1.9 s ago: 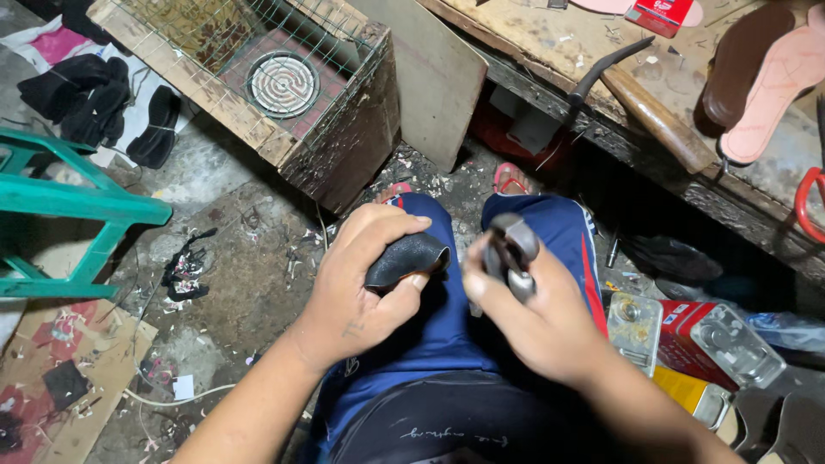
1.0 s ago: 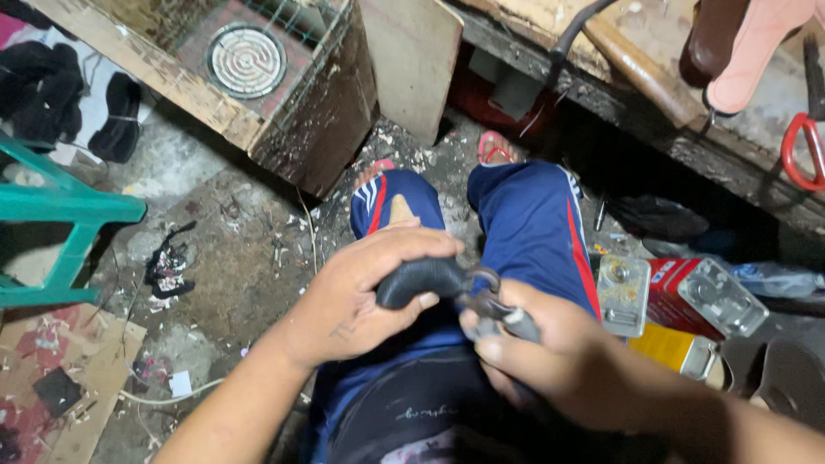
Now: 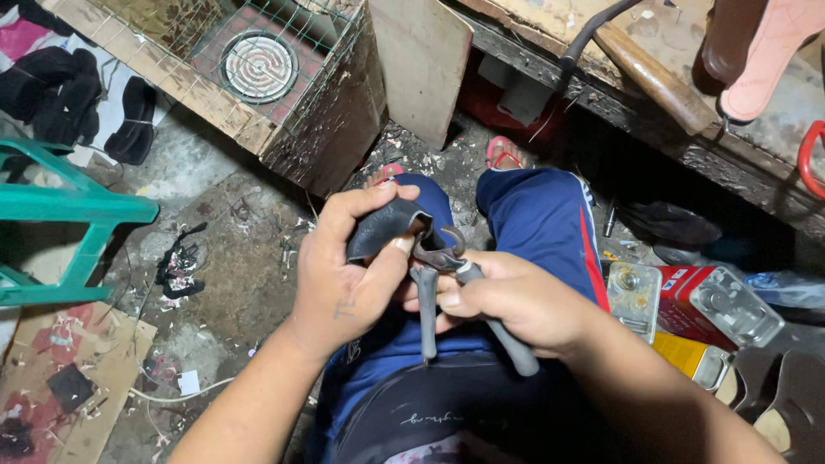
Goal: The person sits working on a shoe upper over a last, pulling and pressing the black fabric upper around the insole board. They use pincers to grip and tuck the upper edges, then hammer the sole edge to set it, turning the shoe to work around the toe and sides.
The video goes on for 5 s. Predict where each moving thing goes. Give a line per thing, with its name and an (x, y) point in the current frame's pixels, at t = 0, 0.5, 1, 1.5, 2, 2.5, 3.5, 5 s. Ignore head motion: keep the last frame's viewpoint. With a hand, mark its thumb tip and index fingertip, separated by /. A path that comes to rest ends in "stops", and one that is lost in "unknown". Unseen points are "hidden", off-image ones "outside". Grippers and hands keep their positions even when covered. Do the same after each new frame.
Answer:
black shoe on a wooden last: (385, 229) (391, 241) (505, 185) (490, 217) (489, 234) (500, 201) (491, 220) (500, 215)
metal pincers with grey handles: (458, 281) (439, 298) (558, 258) (588, 256) (576, 269) (566, 214) (550, 248) (560, 243)
left hand: (397, 239)/(388, 192) (399, 248)/(392, 197) (509, 206)/(508, 153) (563, 224)/(578, 193) (530, 252)/(549, 202) (538, 208)/(563, 160) (523, 235)/(550, 186) (560, 219)/(561, 180)
right hand: (452, 301)/(415, 280) (412, 324)/(403, 311) (532, 284)/(527, 256) (580, 281)/(574, 255) (575, 291)/(586, 256) (548, 220)/(560, 212) (545, 269)/(557, 246) (561, 261)/(568, 246)

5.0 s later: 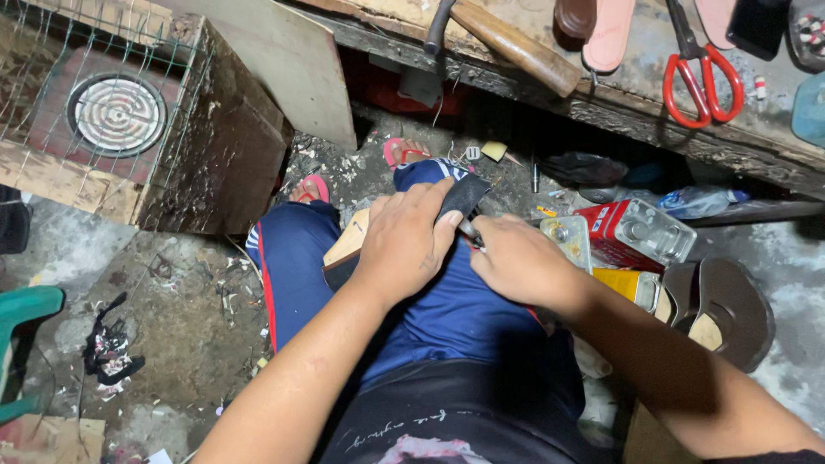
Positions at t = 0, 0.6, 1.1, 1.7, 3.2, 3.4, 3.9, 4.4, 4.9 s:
metal pincers with grey handles: (472, 235) (476, 218) (469, 223) (479, 213) (494, 226) (492, 233) (489, 226) (506, 219) (496, 235)
left hand: (458, 219)/(450, 178) (449, 215)/(441, 175) (457, 208)/(448, 172) (453, 211)/(450, 175) (477, 220)/(465, 179) (476, 228)/(469, 185) (474, 210)/(469, 180) (472, 202)/(469, 185) (483, 221)/(471, 194)
right hand: (477, 253)/(481, 235) (457, 223)/(473, 216) (472, 246)/(477, 223) (463, 224)/(476, 211) (518, 240)/(526, 235) (520, 275)/(525, 251) (484, 250)/(489, 230) (498, 239)/(496, 236) (543, 288)/(529, 250)

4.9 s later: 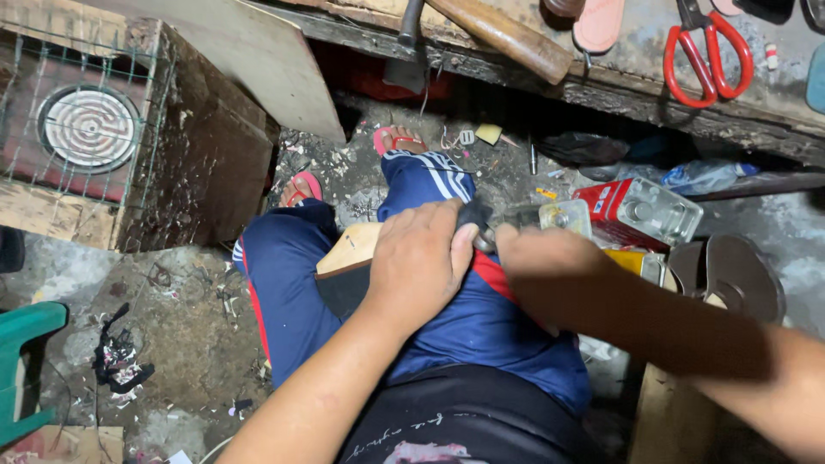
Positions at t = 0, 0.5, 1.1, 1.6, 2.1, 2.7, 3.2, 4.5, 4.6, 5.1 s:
black shoe on a wooden last: (384, 258) (388, 250) (394, 246) (393, 252) (398, 255) (420, 240) (424, 247) (389, 262) (386, 261) (382, 258)
metal pincers with grey handles: (487, 240) (484, 226) (473, 230) (476, 238) (480, 239) (467, 237) (475, 264) (494, 346) stops
hammer with wooden handle: (490, 31) (490, 31) (490, 31) (490, 31) (490, 31) (490, 31) (490, 31) (476, 17) (454, 77) (436, 176)
left hand: (471, 231)/(457, 202) (457, 221)/(443, 204) (457, 218)/(450, 204) (465, 224)/(458, 205) (464, 233)/(457, 216) (457, 230)/(460, 202) (461, 238)/(467, 211) (377, 193)/(395, 175) (371, 191)/(391, 175) (371, 187)/(388, 174)
right hand: (539, 294)/(523, 254) (489, 248)/(484, 228) (487, 254)/(490, 237) (498, 268)/(504, 256) (488, 268)/(495, 259) (482, 264)/(485, 247) (471, 303)/(499, 303) (496, 70)/(512, 27) (476, 140)/(490, 99) (431, 215)/(436, 172)

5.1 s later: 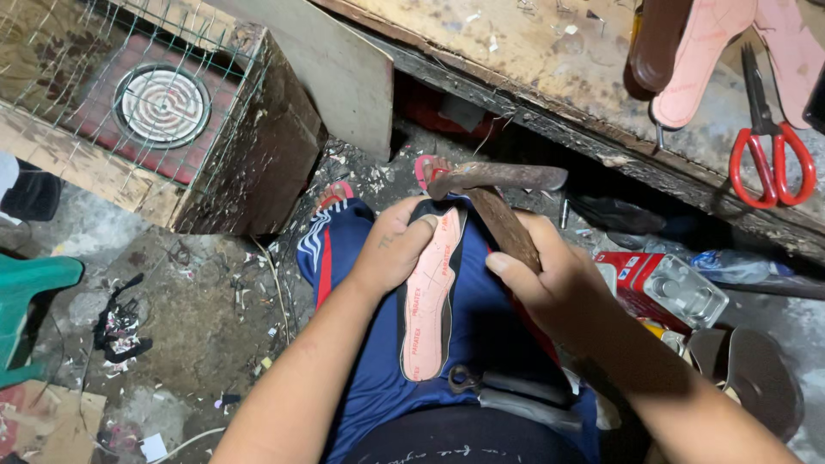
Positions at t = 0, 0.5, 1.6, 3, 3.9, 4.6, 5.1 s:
black shoe on a wooden last: (431, 290) (428, 295) (473, 285) (464, 287) (470, 289) (464, 284) (449, 287)
hammer with wooden handle: (505, 226) (480, 221) (550, 408) (603, 330) (573, 303) (632, 316) (578, 297)
left hand: (435, 220)/(452, 211) (431, 231)/(450, 205) (460, 309)/(474, 239) (446, 308)/(457, 251) (457, 307)/(452, 249) (445, 303)/(443, 255) (445, 311)/(447, 261)
right hand: (497, 262)/(506, 222) (474, 263)/(488, 233) (563, 435)/(560, 409) (528, 350)/(543, 329) (566, 336)/(567, 319) (598, 343)/(612, 295) (568, 332)/(580, 277)

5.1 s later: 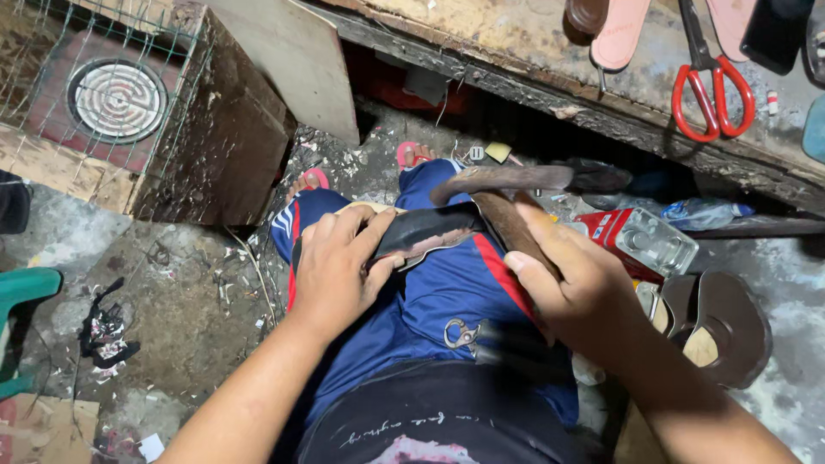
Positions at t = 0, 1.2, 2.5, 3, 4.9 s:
black shoe on a wooden last: (400, 238) (308, 201) (318, 247) (348, 198) (69, 142)
hammer with wooden handle: (512, 226) (514, 35) (530, 48) stops
left hand: (399, 263)/(393, 212) (319, 193)/(270, 137) (270, 263)/(282, 218) (329, 310)/(294, 237) (51, 175)/(45, 188)
right hand: (513, 267)/(521, 213) (525, 72)/(528, 29) (342, 230)/(323, 211) (357, 208)/(357, 176) unknown

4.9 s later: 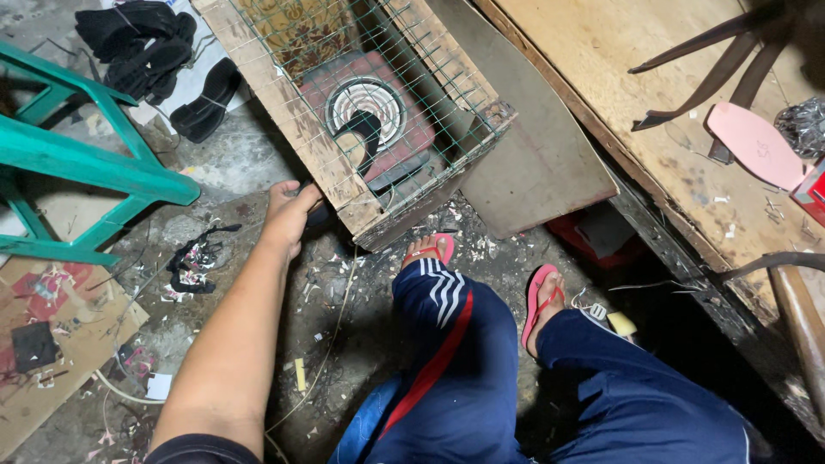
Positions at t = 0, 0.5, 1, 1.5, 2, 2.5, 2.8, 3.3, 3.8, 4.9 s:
black shoe on a wooden last: (348, 152) (355, 152) (249, 218) (402, 372) outside outside outside outside outside outside
metal pincers with grey handles: hidden hidden hidden (556, 408) (528, 446) outside outside outside (589, 401) (622, 441)
left hand: (325, 173)/(301, 171) (332, 171)/(303, 168) (241, 241)/(215, 240) outside/(345, 378) outside/(445, 445) outside outside outside outside/(639, 451) outside

